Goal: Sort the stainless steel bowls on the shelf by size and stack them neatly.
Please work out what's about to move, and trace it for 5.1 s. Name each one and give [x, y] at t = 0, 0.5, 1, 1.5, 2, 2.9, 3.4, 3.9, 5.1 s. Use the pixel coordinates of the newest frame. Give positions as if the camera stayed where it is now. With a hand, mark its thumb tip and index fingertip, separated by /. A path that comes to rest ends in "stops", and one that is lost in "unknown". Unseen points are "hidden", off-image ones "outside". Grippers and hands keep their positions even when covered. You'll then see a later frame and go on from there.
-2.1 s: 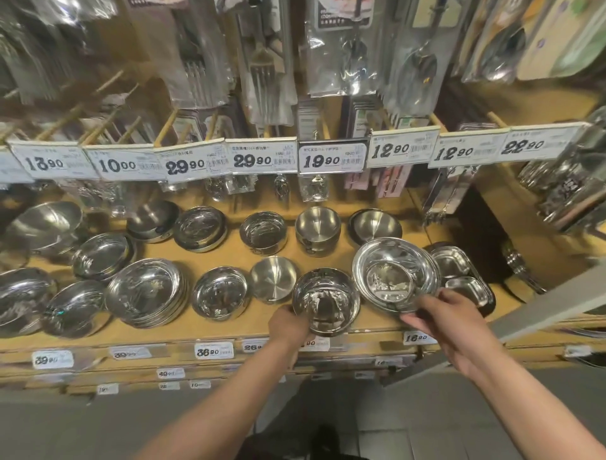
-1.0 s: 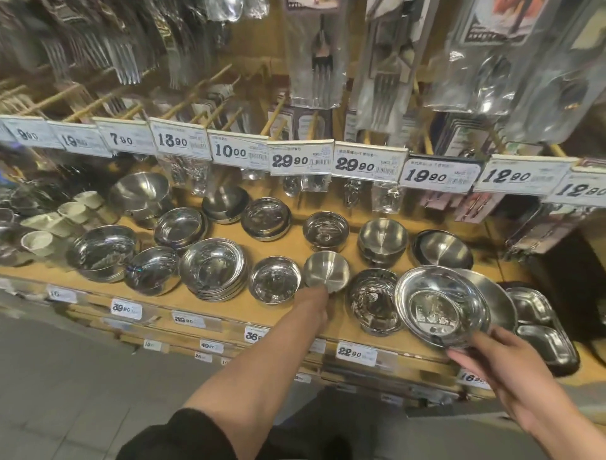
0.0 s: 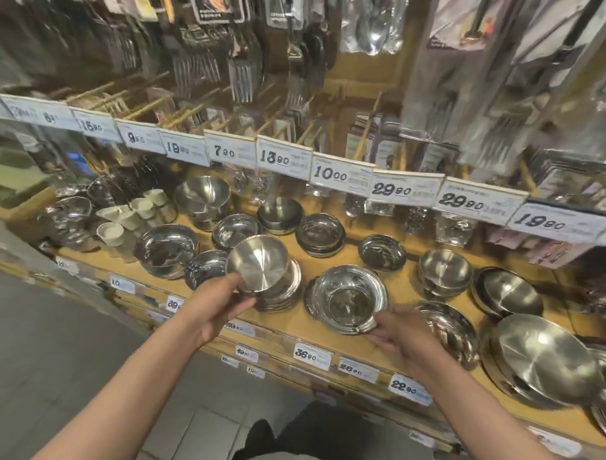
shallow wide-rimmed steel bowl: [349, 299] [295, 269] [270, 272] stops
small brushed steel bowl: [258, 263] [203, 249] [172, 243] [183, 249] [176, 245] [313, 297] [351, 312] [345, 306] [319, 300]
small polished steel bowl: [332, 300] [332, 300] [332, 300] [332, 300] [330, 299] [412, 294] [424, 308] [394, 288] [208, 263]
left hand: [247, 288]/[253, 282] [192, 270]/[198, 263] [162, 266]/[164, 261] [172, 272]/[171, 267] [165, 266]/[172, 262] [299, 317]/[305, 311] [343, 327]/[342, 325] [346, 321]/[340, 324] [194, 283]/[195, 285]
right hand: [370, 315]/[369, 310] [315, 291]/[313, 290] [281, 290]/[286, 290] [337, 306]/[358, 324] [332, 319]/[336, 315] [409, 324]/[411, 319] [427, 338]/[429, 332] [400, 314]/[409, 301] [208, 275]/[216, 271]

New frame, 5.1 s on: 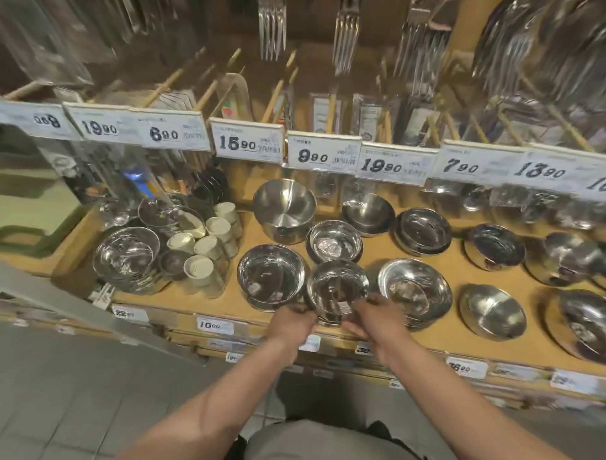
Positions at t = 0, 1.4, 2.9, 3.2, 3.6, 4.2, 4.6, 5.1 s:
left hand: [316, 312]/[315, 313] [300, 295]/[317, 303] [315, 292]/[312, 283] [321, 262]/[315, 248] [323, 307]/[313, 289] [318, 300]/[311, 278] [319, 303]/[318, 291] [256, 281]/[246, 289]
right hand: [351, 305]/[351, 297] [357, 311]/[357, 309] [359, 302]/[356, 313] [359, 302]/[358, 297] [349, 310]/[351, 311] [353, 298]/[351, 313] [346, 304]/[347, 305] [353, 292]/[345, 300]

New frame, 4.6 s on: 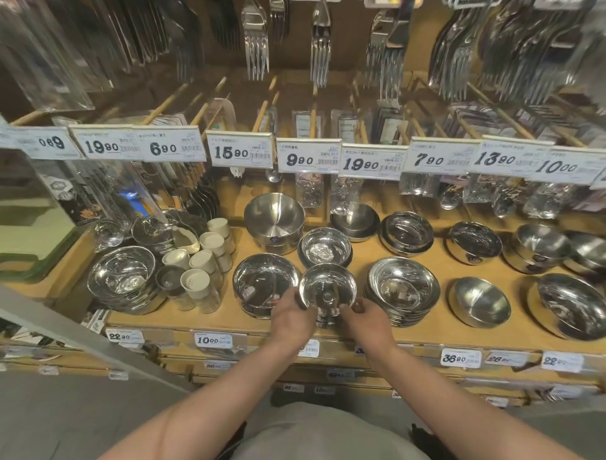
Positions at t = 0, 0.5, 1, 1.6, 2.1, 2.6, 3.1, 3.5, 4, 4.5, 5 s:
large polished steel bowl: [266, 283] [262, 282] [257, 258] [409, 262] [404, 284] [400, 282] [495, 278] [560, 265] [572, 275] outside outside
shallow wide-rimmed steel bowl: hidden hidden [269, 295] [269, 295] [263, 294] [246, 276] [362, 255] [409, 270] [406, 282] stops
left hand: [315, 305]/[314, 293] [252, 291]/[243, 300] [239, 277]/[233, 274] [262, 275]/[255, 283] [244, 317]/[241, 312] [230, 304]/[238, 288] [338, 277]/[340, 266] [388, 274]/[376, 272] [390, 296]/[367, 283] [409, 270]/[376, 250] outside/[576, 289]
right hand: [341, 303]/[342, 305] [347, 290]/[340, 299] [342, 286]/[335, 288] [415, 291]/[419, 273] [422, 307]/[422, 290] [420, 298]/[417, 285] [509, 303]/[511, 297] [562, 294]/[557, 287] [572, 302]/[572, 293] outside outside

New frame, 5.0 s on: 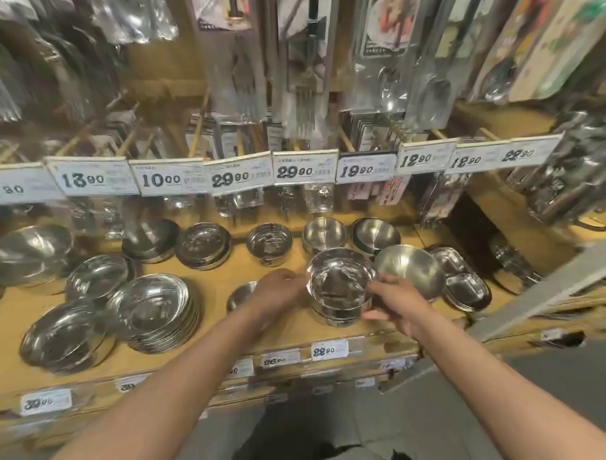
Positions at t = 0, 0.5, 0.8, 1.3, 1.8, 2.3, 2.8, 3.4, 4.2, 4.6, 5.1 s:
left hand: [316, 272]/[306, 282] [318, 291]/[308, 281] [315, 289]/[305, 279] [308, 291]/[305, 280] [308, 290]/[308, 282] [299, 283]/[282, 274] [103, 315]/[111, 314] [116, 309]/[117, 316] [117, 310]/[113, 313] [114, 310]/[108, 306] [102, 315]/[110, 311]
right hand: [364, 292]/[362, 288] [363, 283]/[359, 282] [359, 288]/[358, 284] [356, 288]/[356, 291] [354, 288]/[356, 289] [361, 278]/[367, 278] [251, 282]/[247, 273] [173, 310]/[177, 318] [174, 310]/[181, 313] [173, 309]/[175, 311] [180, 305]/[182, 310]

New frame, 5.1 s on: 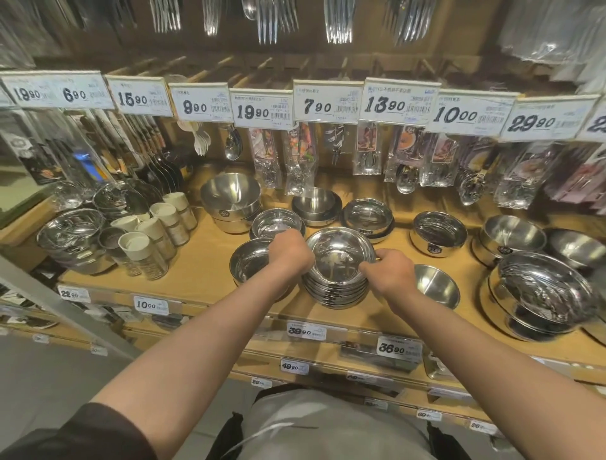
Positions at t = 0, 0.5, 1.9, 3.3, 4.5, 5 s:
small polished steel bowl: [276, 224] [276, 224] [276, 224] [276, 224] [311, 203] [453, 249]
left hand: [296, 256]/[298, 256] [296, 251]/[300, 254] [226, 260]/[229, 268] [196, 206]/[200, 206] [219, 199]/[226, 197] [324, 203]/[328, 205]
right hand: [366, 266]/[364, 271] [366, 268]/[367, 278] [272, 263]/[280, 262] [289, 211]/[297, 213] [328, 202]/[330, 207] [474, 276]/[471, 265]

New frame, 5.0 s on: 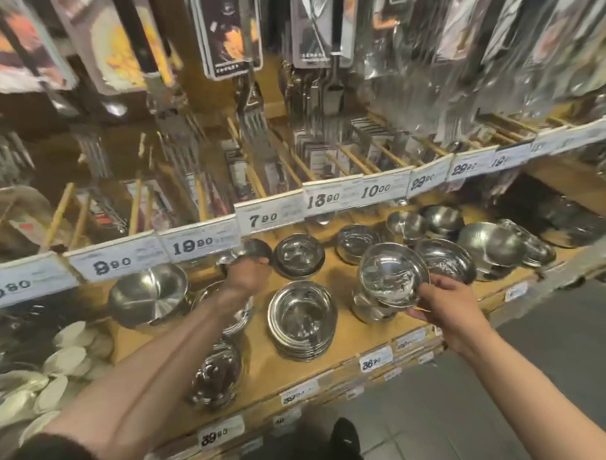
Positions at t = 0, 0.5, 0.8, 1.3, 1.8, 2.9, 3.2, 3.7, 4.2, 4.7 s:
small polished steel bowl: [393, 274] [381, 270] [376, 275] [377, 269] [297, 290] [245, 329] [244, 333] [229, 341] [200, 342] [201, 348]
small polished steel bowl: [298, 254] [298, 254] [304, 255] [286, 254] [205, 303] [202, 362] [199, 367] [193, 368] [199, 387] hidden
left hand: [268, 269]/[269, 266] [294, 256]/[294, 261] [297, 254]/[295, 263] [259, 257]/[260, 262] [167, 303]/[169, 308] [177, 376]/[174, 373] [180, 375]/[171, 382] [175, 381]/[174, 380] [141, 335]/[147, 358] [173, 373]/[164, 360]
right hand: [415, 290]/[409, 282] [400, 282]/[396, 269] [395, 283]/[394, 270] [397, 285]/[394, 272] [318, 304]/[320, 292] [275, 338]/[267, 334] [274, 341]/[266, 338] [261, 350]/[255, 345] [225, 346]/[226, 343] [230, 346]/[233, 332]

